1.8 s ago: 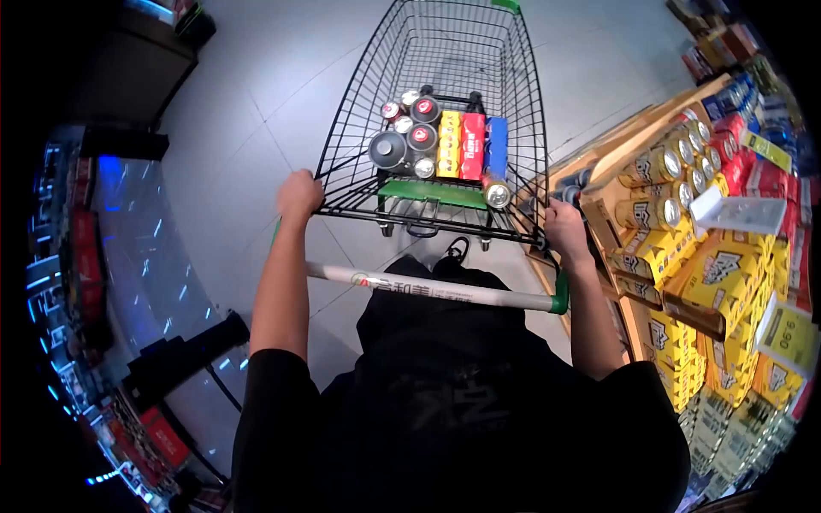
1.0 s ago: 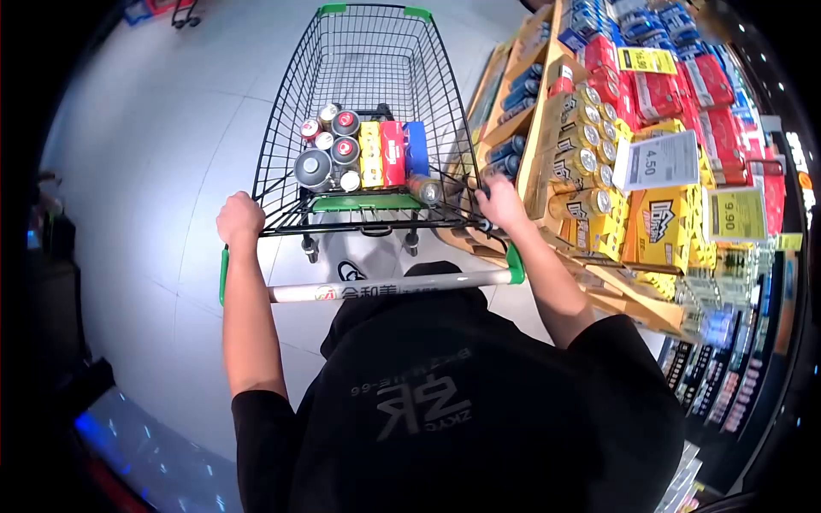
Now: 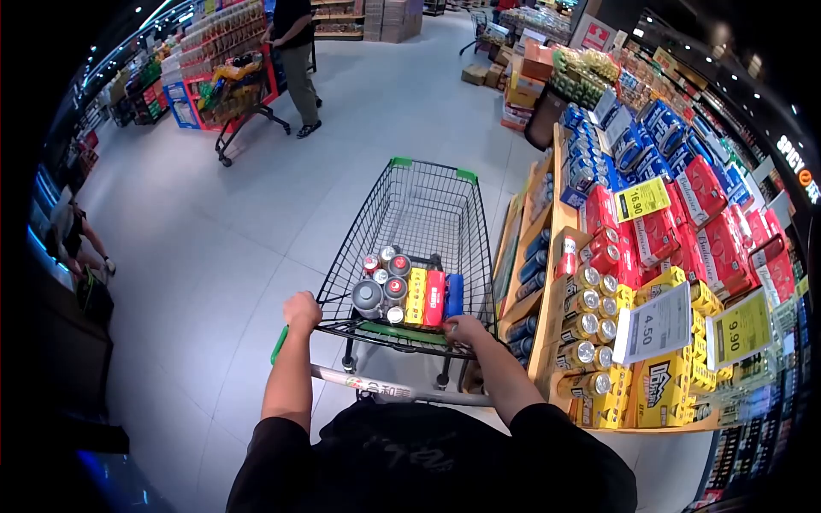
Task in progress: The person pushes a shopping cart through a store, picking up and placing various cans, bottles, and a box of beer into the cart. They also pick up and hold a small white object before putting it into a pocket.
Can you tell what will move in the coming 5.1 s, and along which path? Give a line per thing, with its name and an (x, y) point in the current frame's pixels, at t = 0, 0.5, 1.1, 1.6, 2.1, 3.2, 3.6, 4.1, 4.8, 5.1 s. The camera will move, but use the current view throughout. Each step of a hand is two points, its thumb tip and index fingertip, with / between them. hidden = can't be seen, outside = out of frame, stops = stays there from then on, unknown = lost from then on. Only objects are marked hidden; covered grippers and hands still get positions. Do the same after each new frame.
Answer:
shopping cart with green trim: (408, 273) (409, 272) (409, 272) (409, 272) (409, 272) (409, 272) (409, 272) (408, 271) (417, 251) (433, 236)
gold beer can: (453, 330) (450, 288) (467, 267) (466, 290) (497, 339) (572, 382) stops
left hand: (313, 307)/(308, 305) (391, 267)/(430, 290) (405, 281)/(430, 275) (437, 311)/(433, 283) (471, 359)/(486, 318) (526, 414)/(538, 405) (329, 281)/(323, 260) (324, 289)/(315, 280) (342, 250)/(332, 240) (363, 231)/(352, 224)
right hand: (446, 337)/(448, 324) (470, 268)/(460, 247) (478, 218)/(470, 207) (505, 248)/(495, 241) (530, 338)/(528, 327) (558, 374)/(588, 384) (545, 384)/(560, 378) (475, 351)/(491, 336) (480, 315)/(488, 308) (496, 288)/(502, 283)

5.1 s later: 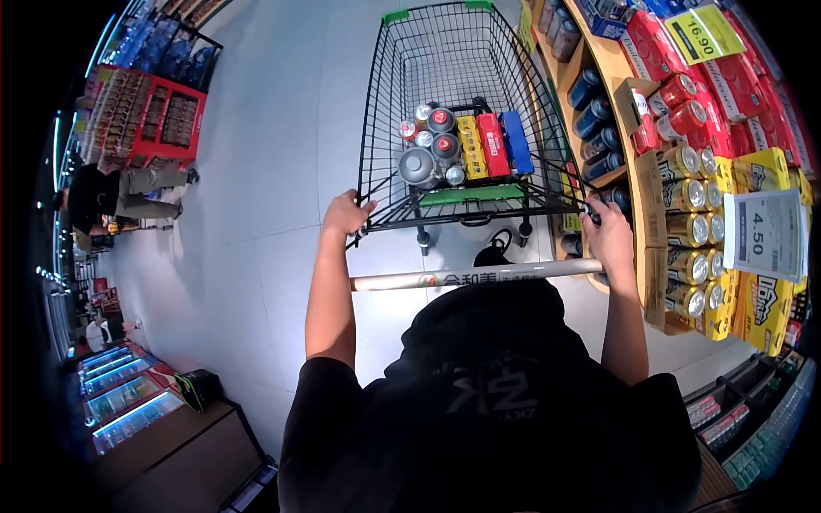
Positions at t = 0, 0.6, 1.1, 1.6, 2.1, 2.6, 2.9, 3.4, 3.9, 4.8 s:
shopping cart with green trim: (458, 139) (475, 112) (474, 90) (471, 76) (463, 70) (460, 81) stops
tall blue beer can with red cap: (440, 122) (440, 122) (440, 122) (429, 107) (422, 71) (399, 20) (438, 65) (548, 67) (581, 62) (610, 221)
left hand: (375, 202)/(355, 197) (392, 152)/(376, 154) (412, 81)/(403, 64) (463, 72)/(446, 58) (450, 42)/(436, 28) outside outside outside outside (587, 96)/(586, 93)
right hand: (586, 216)/(591, 202) (589, 158)/(597, 144) (570, 130)/(577, 114) (551, 109)/(560, 101) (547, 108)/(557, 108) (564, 70)/(537, 69) (561, 93)/(510, 70) (591, 71)/(559, 53) (578, 47)/(582, 13) (642, 134)/(608, 141)

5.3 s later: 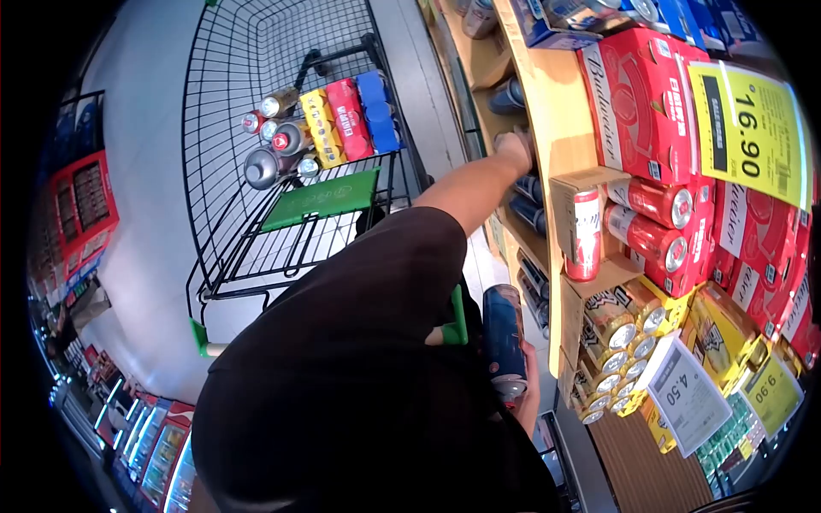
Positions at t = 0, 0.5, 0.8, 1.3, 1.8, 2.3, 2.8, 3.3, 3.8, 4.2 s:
shopping cart with green trim: (308, 141) (308, 141) (308, 141) (308, 141) (308, 141) (308, 141) (308, 141) (308, 141) (290, 131) (258, 106)
tall blue beer can with red cap: (504, 340) (507, 326) (509, 319) (504, 210) (506, 175) (519, 166) (520, 167) (504, 161) stops
left hand: (526, 156)/(532, 142) (541, 130)/(545, 122) (547, 124)/(554, 113) (402, 196)/(412, 160) (232, 327)/(211, 316) (237, 326)/(232, 319) (236, 327)/(234, 322) (230, 328)/(228, 323) (195, 269)/(187, 259) (183, 224)/(182, 220)
right hand: (527, 345)/(502, 339) (537, 335)/(513, 328) (528, 317)/(505, 315) (507, 178)/(489, 176) (521, 160)/(503, 150) (524, 162)/(513, 147) (519, 168)/(510, 153) (489, 188)/(478, 186) (479, 205)/(467, 192) (441, 177)/(455, 146)

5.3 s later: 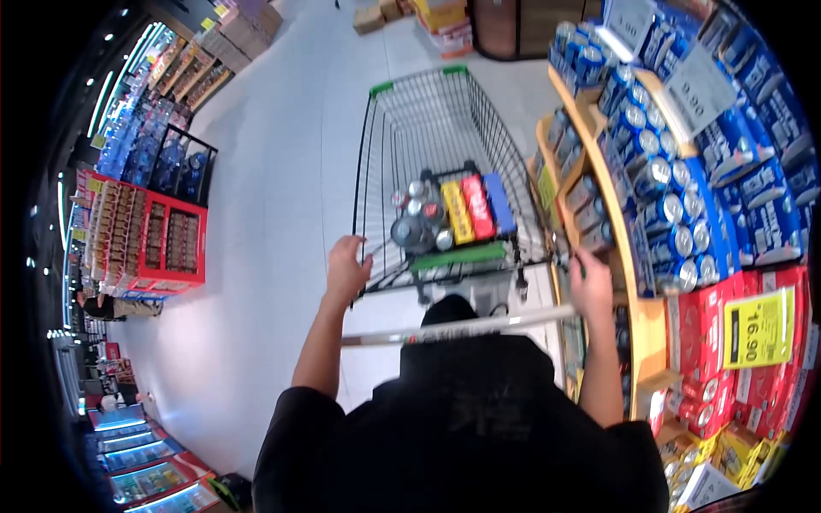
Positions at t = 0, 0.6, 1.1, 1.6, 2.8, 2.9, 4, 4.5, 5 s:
shopping cart with green trim: (443, 203) (429, 181) (427, 181) (423, 189) stops
tall white beer can with red cap: (434, 213) (419, 197) (408, 190) (367, 153) (428, 113) (433, 116) (402, 112) (376, 134) (473, 133)
left hand: (369, 255)/(365, 240) (429, 198)/(414, 195) (415, 187)/(404, 192) (390, 137)/(366, 138) (378, 75)/(414, 45) (383, 80)/(431, 53) (358, 62)/(376, 53) (314, 85)/(352, 74) (348, 115)/(401, 79)
right hand: (575, 260)/(576, 248) (531, 250)/(540, 233) (524, 251)/(535, 232) (519, 237)/(535, 201) (565, 188)/(468, 160) (542, 178)/(447, 178) (474, 199)/(488, 144) (439, 210)/(473, 140) (550, 169)/(504, 159)

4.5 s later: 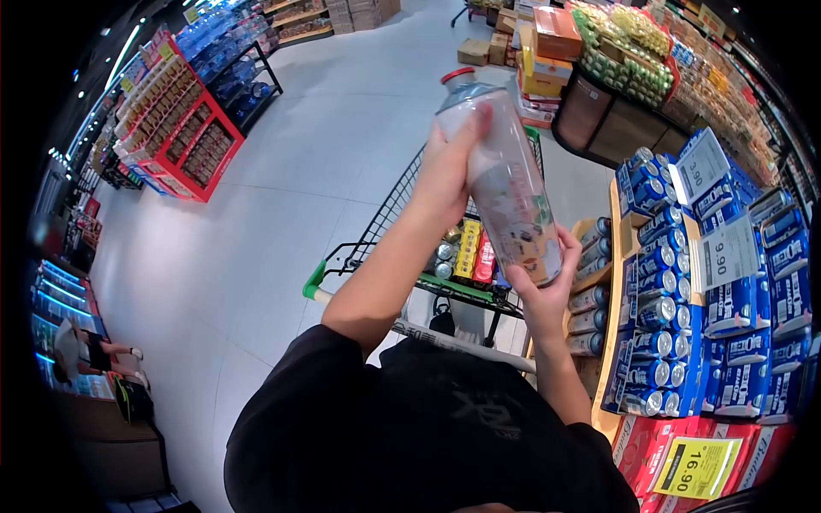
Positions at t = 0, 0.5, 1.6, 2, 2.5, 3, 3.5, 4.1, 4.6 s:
tall white beer can with red cap: (503, 183) (565, 223) (560, 371) (571, 371) (579, 370) stops
small blue beer can: hidden hidden hidden (450, 249) (450, 249) (450, 249) (446, 247) (441, 245) (436, 228)
left hand: (473, 109)/(493, 116) (488, 153)/(524, 143) (524, 337)/(534, 326) (336, 257)/(334, 257) (358, 274)/(357, 274) (366, 260)/(363, 262) (454, 247)/(448, 230) (453, 248)/(449, 241) (451, 235)/(443, 223)
right hand: (505, 267)/(553, 224) (597, 275)/(565, 250) (577, 368)/(572, 363) (583, 371)/(575, 361) (592, 378)/(588, 370) (571, 348)/(551, 348) (528, 319)/(550, 301) (528, 315)/(548, 299) (531, 312)/(550, 298)

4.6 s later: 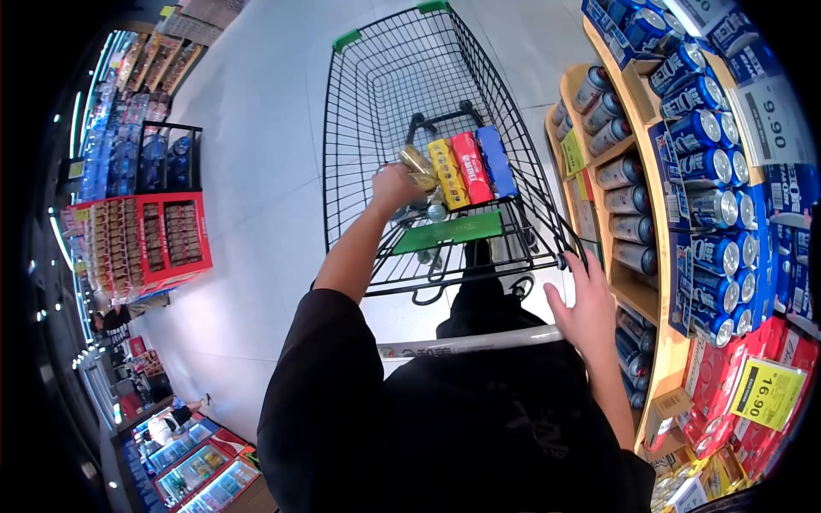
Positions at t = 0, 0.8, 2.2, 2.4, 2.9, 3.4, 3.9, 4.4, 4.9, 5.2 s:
shopping cart with green trim: (432, 173) (432, 173) (432, 173) (432, 173) (432, 173) (432, 173) (432, 173) (424, 149) (424, 161) (428, 160)
small blue beer can: (402, 192) (538, 350) (569, 343) (580, 314) (685, 303) (708, 97) (675, 70) hidden hidden hidden
left hand: (422, 192)/(405, 180) (480, 498)/(577, 56) (523, 319)/(635, 156) (583, 269)/(617, 185) (682, 361)/(721, 300) (701, 119)/(710, 72) (672, 87)/(672, 57) (639, 77)/(631, 45) (332, 250)/(318, 254) (315, 240)/(315, 240)
right hand: (553, 287)/(573, 255) (624, 278)/(498, 322) (577, 420)/(572, 300) (548, 356)/(640, 275) (658, 333)/(695, 294) (648, 244)/(657, 181) (559, 300)/(556, 268) (560, 297)/(556, 274) (546, 260)/(534, 218) (533, 250)/(517, 213)

